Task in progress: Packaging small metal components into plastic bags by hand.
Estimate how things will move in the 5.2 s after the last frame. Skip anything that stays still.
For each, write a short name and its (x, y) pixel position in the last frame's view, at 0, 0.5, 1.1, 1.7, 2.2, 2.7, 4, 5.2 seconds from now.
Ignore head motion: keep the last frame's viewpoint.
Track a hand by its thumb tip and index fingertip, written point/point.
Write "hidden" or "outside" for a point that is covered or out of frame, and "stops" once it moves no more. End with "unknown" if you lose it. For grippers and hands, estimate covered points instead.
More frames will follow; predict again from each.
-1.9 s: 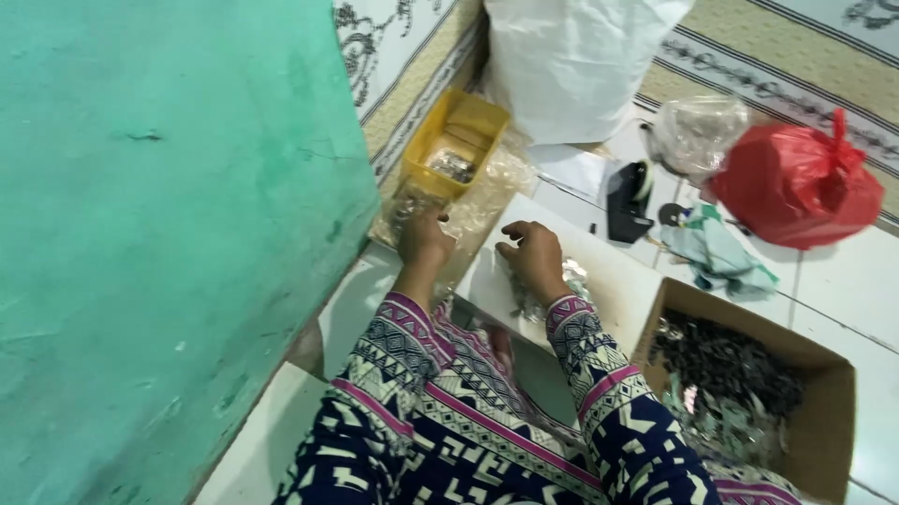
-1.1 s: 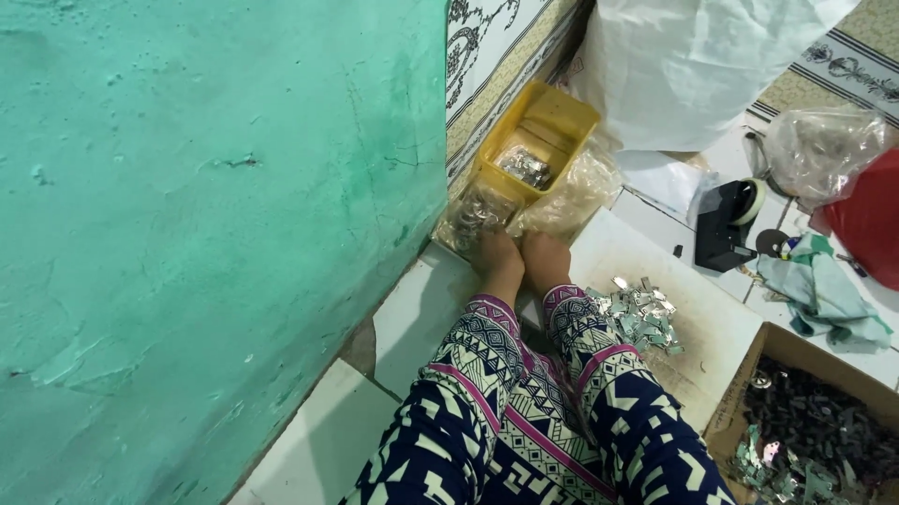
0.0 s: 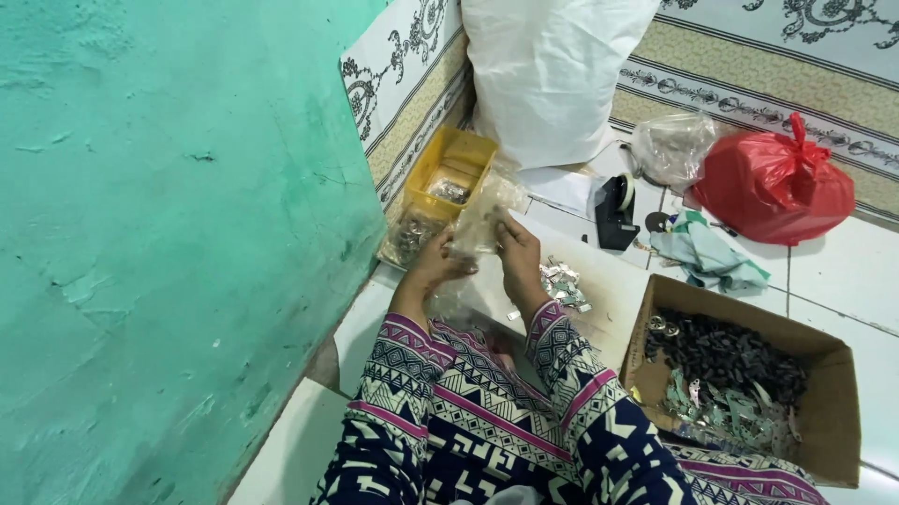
small clear plastic bag: (487, 213) (550, 198) (558, 249) (579, 256) (572, 241) (540, 233) (540, 254) (515, 258)
long pack of clear plastic bags: (471, 245) (464, 239) (470, 225) stops
left hand: (475, 269)/(462, 236) (443, 264)/(429, 247) (527, 223)/(511, 213) (511, 221)/(509, 221) (559, 254)/(562, 245) (545, 266)/(525, 249) (523, 274)/(524, 242) (489, 252)/(501, 250)
right hand: (494, 221)/(494, 206) (560, 213)/(560, 197) (627, 260)/(566, 236) (623, 287)/(623, 281) (551, 264)/(580, 237) (560, 260)/(571, 248) (541, 280)/(557, 240) (538, 265)/(534, 248)

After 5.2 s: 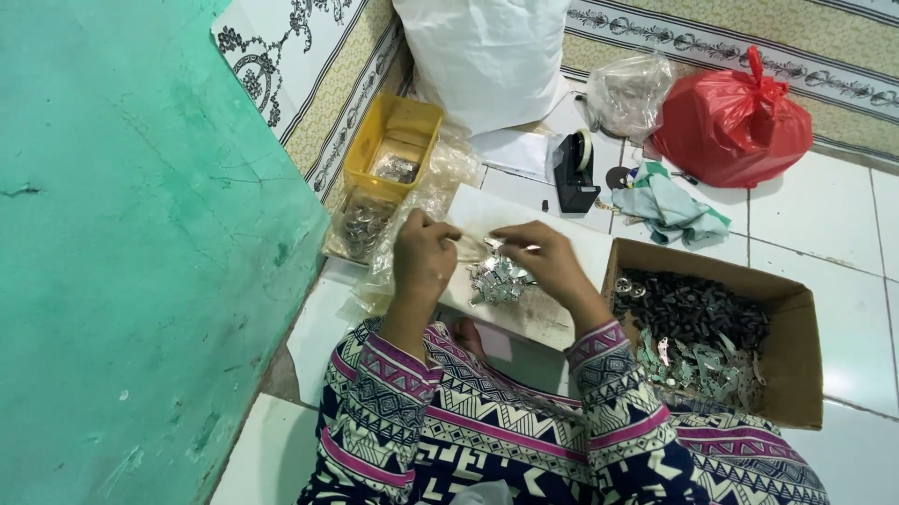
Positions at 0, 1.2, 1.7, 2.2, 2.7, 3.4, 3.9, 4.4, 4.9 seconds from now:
small clear plastic bag: (472, 247) (495, 256) (498, 254) (493, 256) (496, 250) (503, 261) (503, 254) (493, 252) (486, 253)
bunch of small shiny metal pieces: (500, 276) (506, 279) (516, 238) (496, 251) (512, 276) (516, 279) (536, 245) (502, 247) (501, 277)
left hand: (443, 242)/(456, 238) (478, 255)/(479, 249) (484, 258)/(487, 251) (488, 257)/(490, 242) (483, 252)/(491, 238) (485, 261)/(492, 249) (488, 258)/(494, 242) (491, 257)/(498, 239) (471, 254)/(477, 239)
right hand: (497, 252)/(491, 234) (517, 269)/(513, 256) (511, 246)/(521, 231) (505, 257)/(495, 246) (538, 237)/(531, 228) (526, 278)/(523, 263) (540, 252)/(537, 240) (510, 254)/(496, 239) (512, 270)/(512, 242)

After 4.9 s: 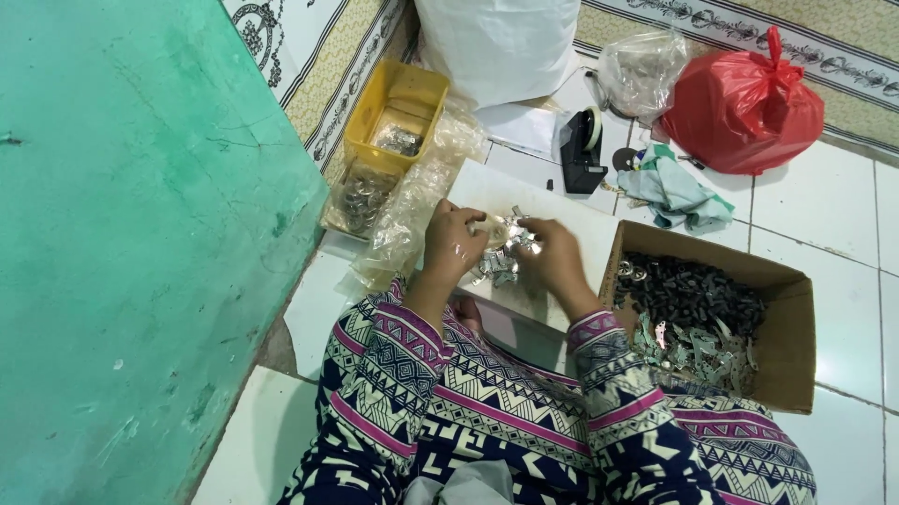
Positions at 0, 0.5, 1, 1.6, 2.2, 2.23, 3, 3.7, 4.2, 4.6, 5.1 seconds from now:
bunch of small shiny metal pieces: (506, 257) (505, 259) (518, 254) (504, 226) (501, 225) (501, 225) (501, 256) (529, 241) (535, 216) (506, 224) (501, 250)
left hand: (476, 233)/(482, 217) (483, 232)/(488, 216) (485, 234)/(493, 217) (490, 235)/(497, 214) (488, 232)/(493, 211) (487, 230)/(494, 209) (479, 224)/(491, 205) (486, 231)/(498, 212) (496, 238)/(503, 213) (501, 238)/(503, 213) (473, 224)/(486, 204)
right hand: (517, 250)/(518, 222) (510, 259)/(507, 249) (517, 250)/(520, 237) (503, 224)/(502, 214) (506, 228)/(497, 206) (508, 224)/(501, 204) (512, 263)/(508, 244) (522, 249)/(534, 227) (536, 216)/(547, 193) (511, 222)/(504, 206) (503, 260)/(509, 222)

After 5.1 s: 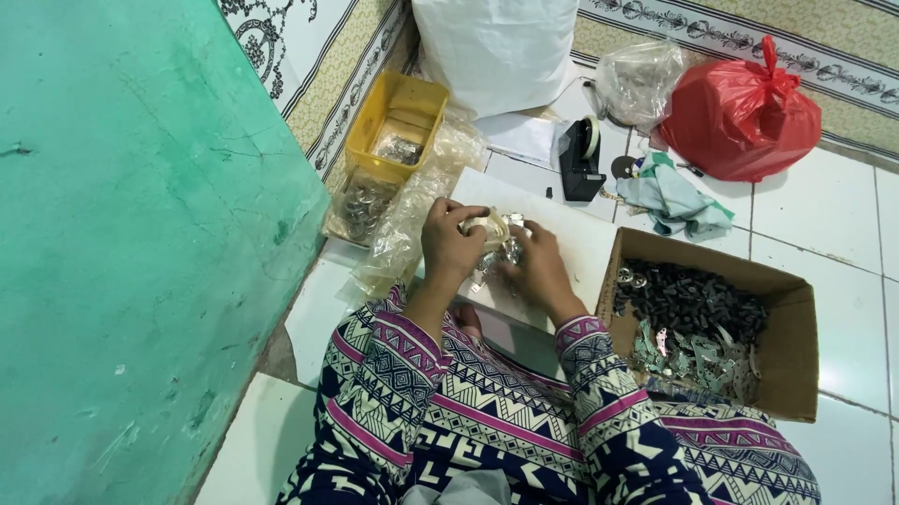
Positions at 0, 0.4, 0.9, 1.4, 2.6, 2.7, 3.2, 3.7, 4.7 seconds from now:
bunch of small shiny metal pieces: (500, 257) (507, 257) (518, 258) (510, 229) (497, 259) (497, 260) (507, 262) (508, 260) (506, 218)
left hand: (472, 231)/(485, 211) (484, 235)/(497, 211) (485, 241)/(493, 217) (497, 244)/(502, 215) (467, 226)/(475, 199) (470, 225)/(479, 198) (478, 231)/(494, 203) (478, 233)/(494, 204) (493, 239)/(490, 206)
right hand: (503, 267)/(508, 229) (513, 264)/(505, 252) (528, 253)/(519, 243) (515, 240)/(510, 221) (489, 275)/(496, 236) (495, 271)/(499, 238) (509, 259)/(509, 246) (523, 247)/(521, 235) (505, 225)/(506, 207)

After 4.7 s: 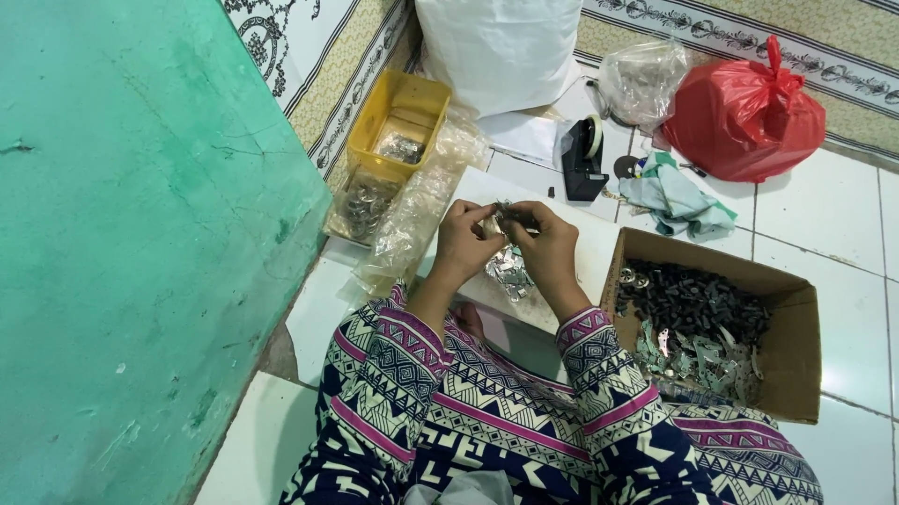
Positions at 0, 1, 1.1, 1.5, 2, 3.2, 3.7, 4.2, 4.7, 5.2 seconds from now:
small clear plastic bag: (494, 230) (489, 232) (489, 237) (494, 244) (501, 236) (461, 214) (460, 213) (480, 226) (492, 233) (499, 231)
bunch of small shiny metal pieces: (510, 217) (510, 263) (509, 262) (514, 265) (542, 232) (498, 255) (487, 254) (497, 262) (511, 259) (541, 234)
left hand: (496, 238)/(494, 205) (477, 228)/(489, 213) (480, 229)/(493, 214) (488, 235)/(502, 210) (492, 238)/(506, 209) (447, 216)/(450, 183) (446, 213)/(448, 181) (470, 224)/(480, 195) (481, 230)/(492, 205) (487, 235)/(500, 205)
right hand: (509, 224)/(509, 207) (506, 297)/(521, 243) (509, 285)/(516, 250) (513, 272)/(509, 256) (541, 241)/(543, 225) (511, 220)/(513, 204) (474, 268)/(468, 252) (515, 281)/(506, 248) (527, 264)/(519, 246) (540, 238)/(539, 225)

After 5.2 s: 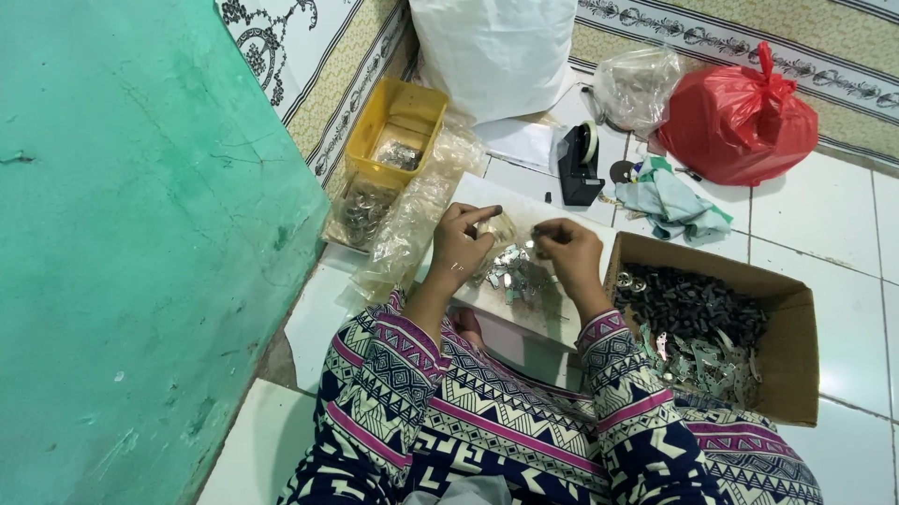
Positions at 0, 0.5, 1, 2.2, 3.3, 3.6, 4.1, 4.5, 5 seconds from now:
bunch of small shiny metal pieces: (538, 237) (498, 222) (495, 225) (512, 270) (495, 262) (502, 260) (523, 257) (532, 217) (491, 224)
left hand: (484, 238)/(497, 209) (487, 239)/(492, 207) (485, 236)/(490, 205) (485, 238)/(493, 203) (471, 229)/(478, 197) (478, 235)/(488, 201) (488, 241)/(499, 206) (492, 239)/(496, 202) (495, 235)/(487, 203)
right hand: (537, 241)/(536, 228) (501, 230)/(496, 210) (503, 236)/(492, 216) (519, 222)/(519, 206) (497, 273)/(492, 253) (510, 259)/(505, 254) (525, 255)/(517, 240) (534, 220)/(529, 200) (500, 229)/(485, 218)

